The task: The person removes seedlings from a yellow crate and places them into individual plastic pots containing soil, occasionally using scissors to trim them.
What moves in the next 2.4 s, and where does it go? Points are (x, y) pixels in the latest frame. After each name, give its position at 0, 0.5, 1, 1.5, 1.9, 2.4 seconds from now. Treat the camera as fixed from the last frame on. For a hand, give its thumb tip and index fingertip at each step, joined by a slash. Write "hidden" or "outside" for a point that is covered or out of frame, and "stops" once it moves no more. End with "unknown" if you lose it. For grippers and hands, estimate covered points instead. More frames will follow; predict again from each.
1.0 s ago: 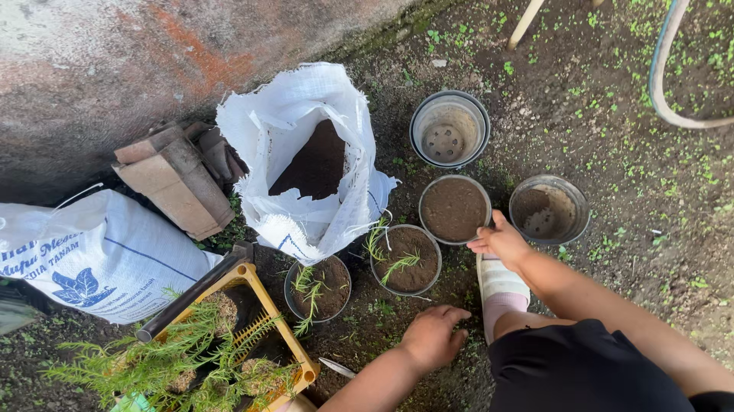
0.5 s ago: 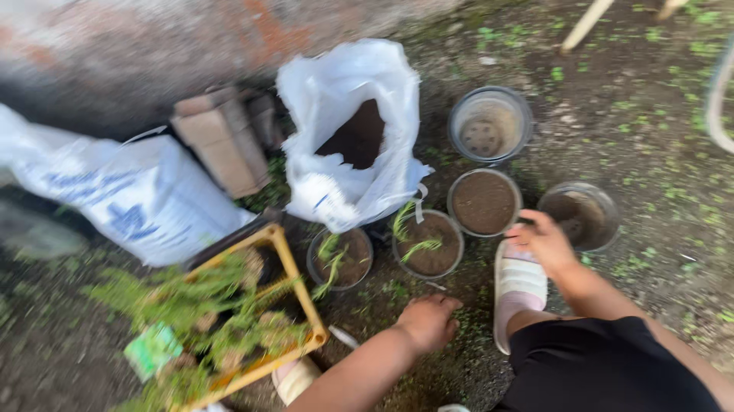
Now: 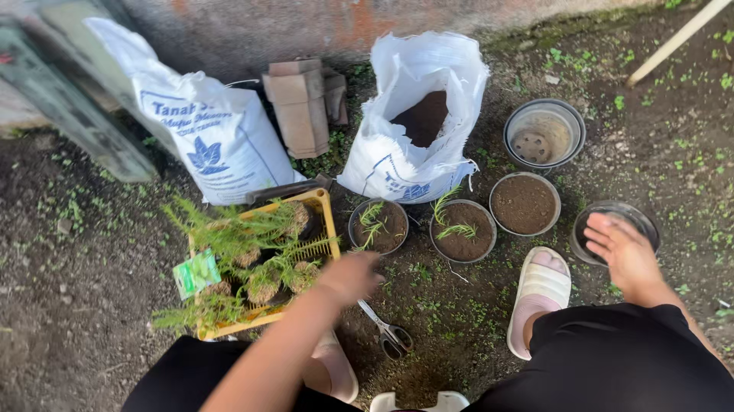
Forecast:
left hand: (382, 282)/(380, 258) (265, 231)/(261, 213) (129, 239)/(130, 228) (119, 244)/(124, 233) (126, 246)/(131, 235) (152, 237)/(154, 230)
right hand: (609, 224)/(596, 218) (459, 229)/(449, 213) (361, 238)/(368, 244) (400, 327)/(404, 312) (394, 331)/(399, 313) (398, 333)/(401, 306)

